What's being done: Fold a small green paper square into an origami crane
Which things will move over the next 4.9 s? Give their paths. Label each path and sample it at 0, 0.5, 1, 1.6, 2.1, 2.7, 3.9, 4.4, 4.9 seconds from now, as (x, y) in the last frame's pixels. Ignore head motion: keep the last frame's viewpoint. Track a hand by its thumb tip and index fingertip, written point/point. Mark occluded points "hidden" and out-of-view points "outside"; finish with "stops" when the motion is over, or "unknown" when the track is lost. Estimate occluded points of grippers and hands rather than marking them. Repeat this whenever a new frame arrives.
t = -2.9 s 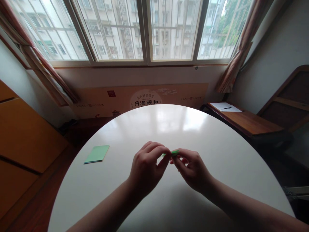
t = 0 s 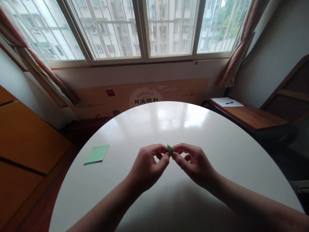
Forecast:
folded green origami paper: (170, 150) (170, 148) (171, 151) (171, 150) (171, 150) (173, 149) (173, 153) (173, 154) (173, 156)
right hand: (172, 155)/(167, 154) (171, 154)/(167, 152) (169, 162)/(174, 151) (171, 160)/(171, 154) (173, 158)/(173, 150) (173, 152)/(171, 152) (171, 155)/(171, 156) (170, 158)/(170, 157) (169, 161)/(169, 159)

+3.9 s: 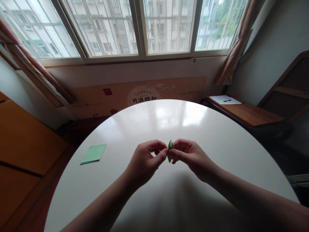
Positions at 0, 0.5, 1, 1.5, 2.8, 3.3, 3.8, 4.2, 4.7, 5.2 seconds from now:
right hand: (169, 153)/(169, 153) (167, 155)/(168, 155) (167, 158)/(166, 157) (166, 160)/(170, 163) (171, 147)/(168, 155) (171, 153)/(170, 155) (172, 150)/(176, 146) (169, 154)/(168, 152) (167, 158)/(168, 154) (167, 158)/(172, 156)

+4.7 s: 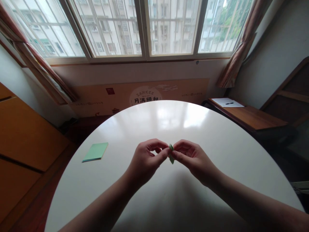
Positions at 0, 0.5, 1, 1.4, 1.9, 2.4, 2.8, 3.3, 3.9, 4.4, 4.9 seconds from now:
left hand: (171, 150)/(172, 151) (171, 151)/(173, 153) (170, 151)/(172, 154) (169, 150)/(171, 153) (166, 144)/(166, 146) (171, 151)/(172, 153) (173, 152)/(173, 154) (171, 153)/(172, 155) (172, 155)/(174, 158) (172, 151)/(174, 153) (172, 153)/(173, 158)
right hand: (170, 158)/(171, 154) (170, 158)/(175, 156) (168, 159)/(173, 159) (169, 158)/(173, 159) (171, 155)/(173, 158) (169, 157)/(170, 157) (170, 156)/(174, 158) (172, 152)/(173, 155) (172, 156)/(172, 152) (173, 151)/(170, 148) (172, 157)/(171, 152)

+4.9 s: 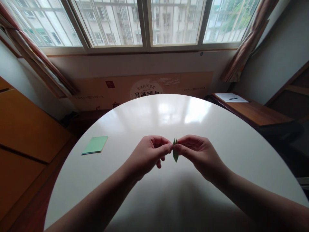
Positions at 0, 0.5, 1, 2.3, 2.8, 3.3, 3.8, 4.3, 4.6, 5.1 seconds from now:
left hand: (174, 147)/(175, 153) (176, 147)/(175, 151) (176, 149)/(176, 153) (177, 147)/(175, 153) (174, 145)/(174, 147) (172, 144)/(173, 148) (174, 145)/(174, 149) (174, 145)/(174, 146) (174, 145)/(174, 148) (172, 145)/(173, 149)
right hand: (174, 152)/(173, 147) (174, 148)/(174, 144) (176, 144)/(175, 144) (174, 148)/(174, 144) (174, 149)/(175, 146) (172, 150)/(173, 150) (172, 152)/(175, 153) (172, 151)/(173, 151) (172, 152)/(176, 155) (171, 155)/(176, 158)

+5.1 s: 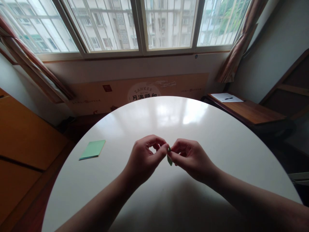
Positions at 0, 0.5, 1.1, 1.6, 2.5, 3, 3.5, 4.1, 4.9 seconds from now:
folded green origami paper: (169, 155) (170, 151) (172, 143) (172, 143) (171, 147) (169, 144) (168, 143) (169, 142) (167, 143)
left hand: (167, 147)/(168, 150) (167, 138)/(165, 142) (170, 147)/(173, 145) (172, 149)/(173, 145) (169, 152)/(173, 154) (171, 144)/(169, 145) (170, 143)/(167, 144) (168, 145)/(168, 146) (167, 145)/(169, 145)
right hand: (166, 156)/(171, 159) (168, 149)/(173, 153) (174, 140)/(170, 144) (173, 140)/(169, 143) (170, 143)/(168, 148) (171, 142)/(168, 145) (167, 149)/(167, 146) (169, 146)/(171, 140) (167, 151)/(166, 145)

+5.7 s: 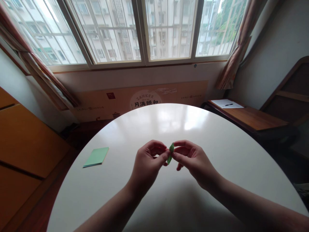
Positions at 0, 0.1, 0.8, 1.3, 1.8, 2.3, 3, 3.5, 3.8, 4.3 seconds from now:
folded green origami paper: (170, 153) (171, 153) (171, 154) (171, 152) (172, 151) (171, 147) stops
left hand: (173, 152)/(167, 151) (173, 152)/(167, 151) (174, 153)/(172, 159) (172, 153)/(171, 151) (170, 153)/(171, 152) (171, 153)/(172, 153) (175, 151)/(174, 152) (174, 151)/(174, 153) (174, 151)/(174, 155) (173, 151)/(173, 152)
right hand: (171, 156)/(171, 149) (171, 155)/(170, 151) (171, 153)/(171, 158) (170, 156)/(169, 153) (171, 156)/(170, 150) (171, 156)/(171, 153) (173, 154)/(170, 148) (171, 154)/(168, 152) (171, 154)/(171, 157) (172, 151)/(171, 153)

